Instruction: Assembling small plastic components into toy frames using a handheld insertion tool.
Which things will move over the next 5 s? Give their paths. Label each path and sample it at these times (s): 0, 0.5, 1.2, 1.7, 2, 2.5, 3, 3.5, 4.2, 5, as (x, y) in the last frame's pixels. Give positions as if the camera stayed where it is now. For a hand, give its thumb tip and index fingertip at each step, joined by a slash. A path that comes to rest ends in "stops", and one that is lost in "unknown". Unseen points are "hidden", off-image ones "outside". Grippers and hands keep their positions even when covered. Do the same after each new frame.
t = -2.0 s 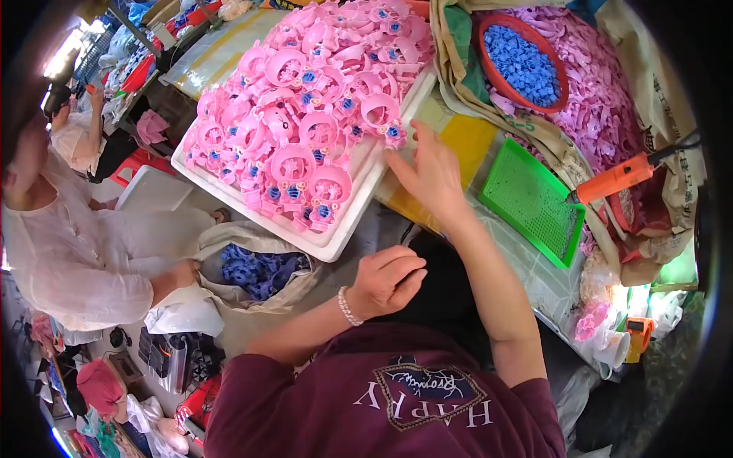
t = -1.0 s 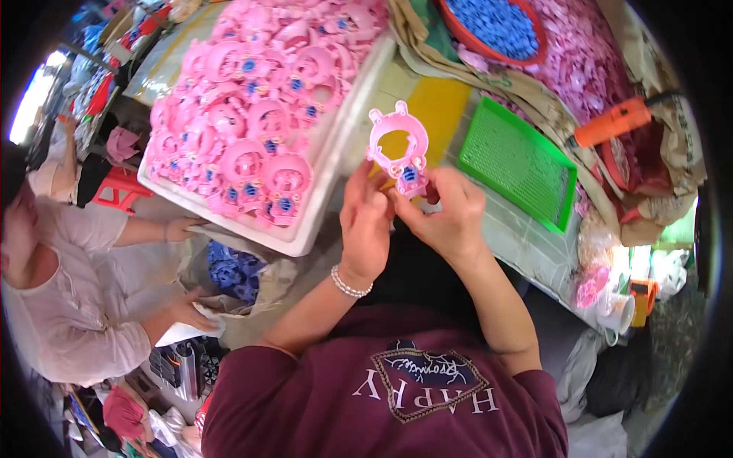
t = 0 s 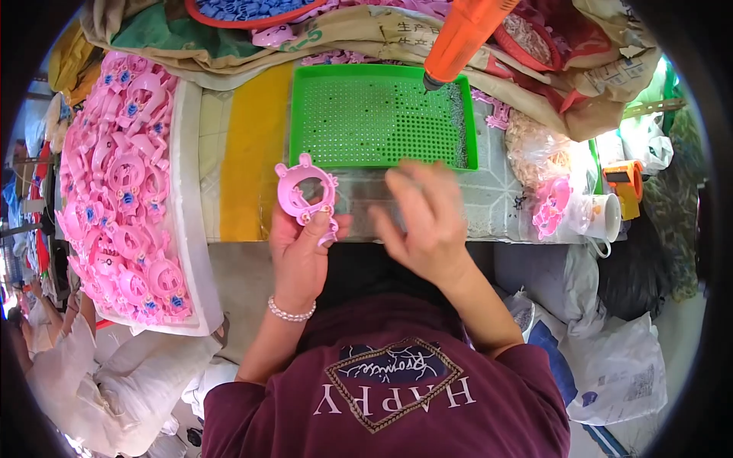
pink bunny-eared toy frame: (308, 197) (322, 198) (339, 210) (347, 207) (356, 207) (349, 206) (351, 206) (352, 199) (348, 199) (370, 216)
orange electric screwdriver: (467, 29) (467, 29) (469, 20) (443, 72) (455, 78) (448, 85) (443, 95) (400, 223) (338, 235) (433, 103)
left hand: (321, 210)/(310, 185) (336, 215)/(320, 186) (353, 231)/(339, 191) (361, 231)/(346, 199) (367, 233)/(351, 199) (362, 232)/(347, 200) (362, 236)/(345, 201) (365, 229)/(348, 196) (367, 228)/(348, 194) (376, 242)/(360, 202)
right hand: (380, 211)/(396, 176) (421, 181)/(423, 176) (451, 10)/outside (429, 58)/(433, 44) (455, 62)/(448, 46) (456, 71)/(441, 54) (492, 66)/(453, 45) (509, 299)/(441, 156) (420, 276)/(388, 166) (455, 78)/(449, 57)

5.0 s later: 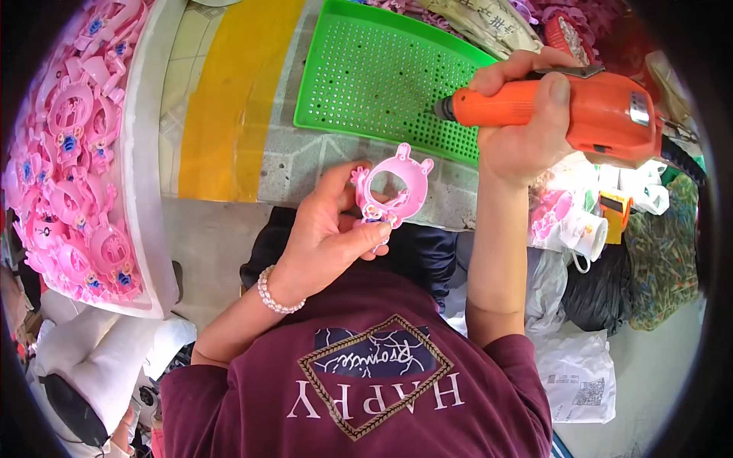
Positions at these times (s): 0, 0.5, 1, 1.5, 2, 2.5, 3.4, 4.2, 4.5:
pink bunny-eared toy frame: (391, 192) (393, 189) (394, 187) (394, 178) (393, 173) (391, 171) (343, 162) (247, 55) (262, 45)
orange electric screwdriver: (558, 110) (551, 106) (555, 113) (537, 255) (517, 253) (506, 260) (570, 228) (598, 210) (607, 211)
left hand: (388, 223)/(370, 169) (395, 227)/(378, 167) (393, 224)/(379, 171) (392, 216)/(381, 172) (394, 217)/(381, 174) (392, 215)/(377, 167) (350, 203)/(313, 144) (266, 85)/(211, 64) (284, 79)/(223, 56)
right hand: (560, 83)/(544, 53) (556, 80)/(537, 50) (569, 91)/(542, 55) (584, 344)/(604, 193) (560, 338)/(576, 191) (566, 355)/(586, 173) (606, 257)/(574, 133) (611, 224)/(614, 139) (618, 224)/(623, 143)

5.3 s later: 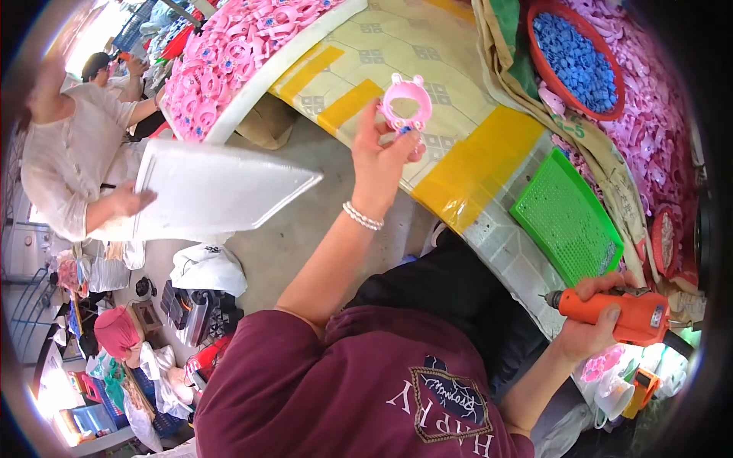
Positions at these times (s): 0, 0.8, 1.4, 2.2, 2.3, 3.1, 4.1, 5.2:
pink bunny-eared toy frame: (405, 108) (274, 72) (264, 55) hidden hidden hidden hidden hidden
orange electric screwdriver: (614, 314) (621, 387) (624, 371) (626, 378) (634, 375) (670, 315) (682, 308) (682, 308)
left hand: (415, 133)/(384, 102) (286, 81)/(276, 78) (269, 65)/(268, 63) (269, 56)/(262, 62) (261, 72)/(250, 63) (564, 265)/(579, 236) (560, 317)/(581, 293) (556, 318)/(574, 292)
right hand: (614, 307)/(629, 274) (620, 386)/(647, 350) (626, 368)/(648, 337) (627, 373)/(643, 356) (632, 366)/(653, 346) (650, 301)/(668, 303) (569, 383)/(592, 375) (562, 382)/(595, 378)

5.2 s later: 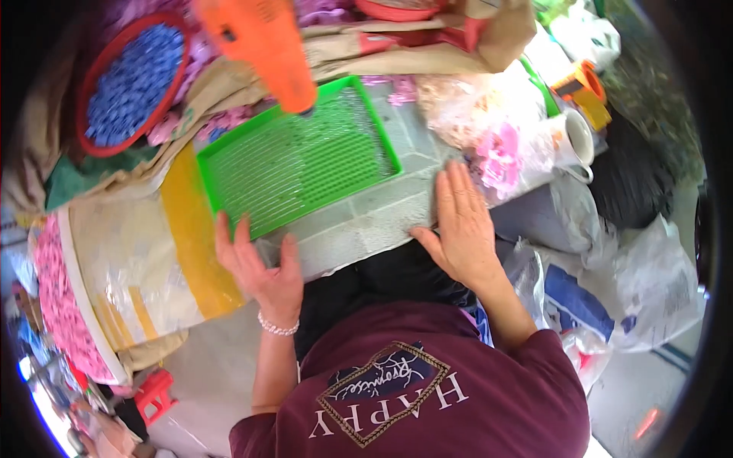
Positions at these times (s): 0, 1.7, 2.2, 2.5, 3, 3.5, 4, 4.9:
pink bunny-eared toy frame: hidden hidden (144, 225) (148, 211) (140, 221) (138, 202) stops
green perforated screw tray: (299, 158) (299, 158) (299, 158) (299, 158) (299, 158) (299, 158) (310, 164) (315, 178)
left hand: (286, 235)/(247, 214) (97, 335)/(100, 337) (145, 255)/(145, 255) (152, 238)/(152, 241) (144, 243)/(147, 249) (143, 217)/(142, 224) (250, 228)/(230, 209) (273, 274)/(238, 262)
right hand: (417, 228)/(448, 173) (331, 269)/(346, 275) (314, 281)/(328, 289) (314, 285)/(328, 292) (309, 296)/(323, 298) (310, 306)/(319, 301) (405, 191)/(415, 166) (432, 216)/(441, 194)

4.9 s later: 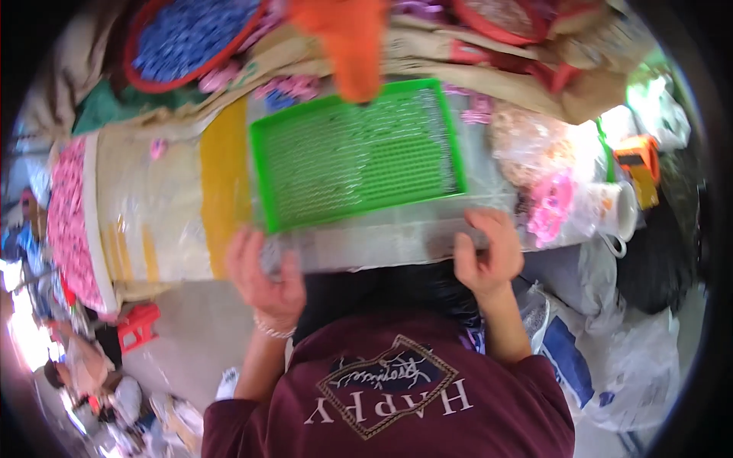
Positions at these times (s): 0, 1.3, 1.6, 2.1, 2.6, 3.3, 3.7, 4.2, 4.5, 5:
left hand: (287, 250)/(255, 230) (401, 292)/(409, 274) (398, 290)/(407, 272) (396, 287)/(410, 266) (399, 288)/(410, 268) (361, 249)/(356, 223) (335, 230)/(345, 210) (345, 217)/(341, 209) (348, 225)/(338, 223) (274, 95)/(271, 81)
right hand: (459, 232)/(474, 214) (458, 105)/(450, 93) (452, 110)/(436, 100) (476, 104)/(447, 90) (478, 123)/(449, 113) (472, 120)/(456, 108) (436, 213)/(442, 193) (423, 202)/(433, 194) (418, 215)/(430, 207) (417, 215)/(430, 201)

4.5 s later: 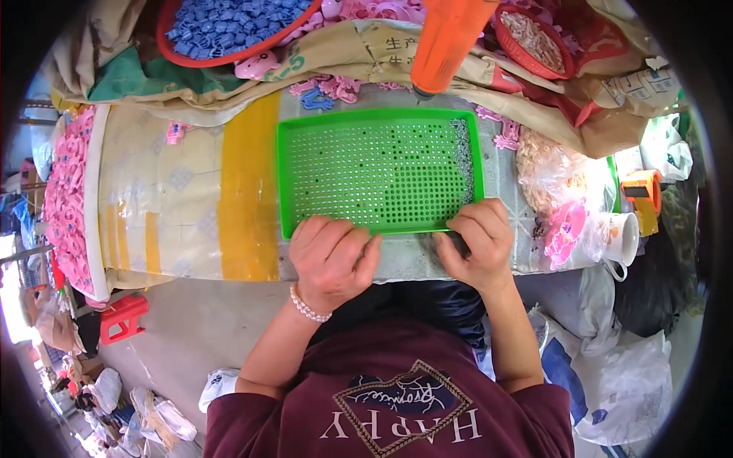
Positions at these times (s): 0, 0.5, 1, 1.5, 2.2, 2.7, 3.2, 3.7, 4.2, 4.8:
small blue plastic piece: (317, 100) (317, 100) (316, 98) (324, 96) (335, 95) (342, 81) hidden hidden hidden hidden
left hand: (373, 236)/(366, 234) (307, 96)/(305, 81) (308, 107)/(307, 90) (316, 104)/(316, 88) (330, 104)/(328, 87) (339, 91)/(334, 77) (388, 122)/(394, 102) (480, 124)/(481, 121) (486, 63)/(505, 57) (508, 144)/(517, 125)

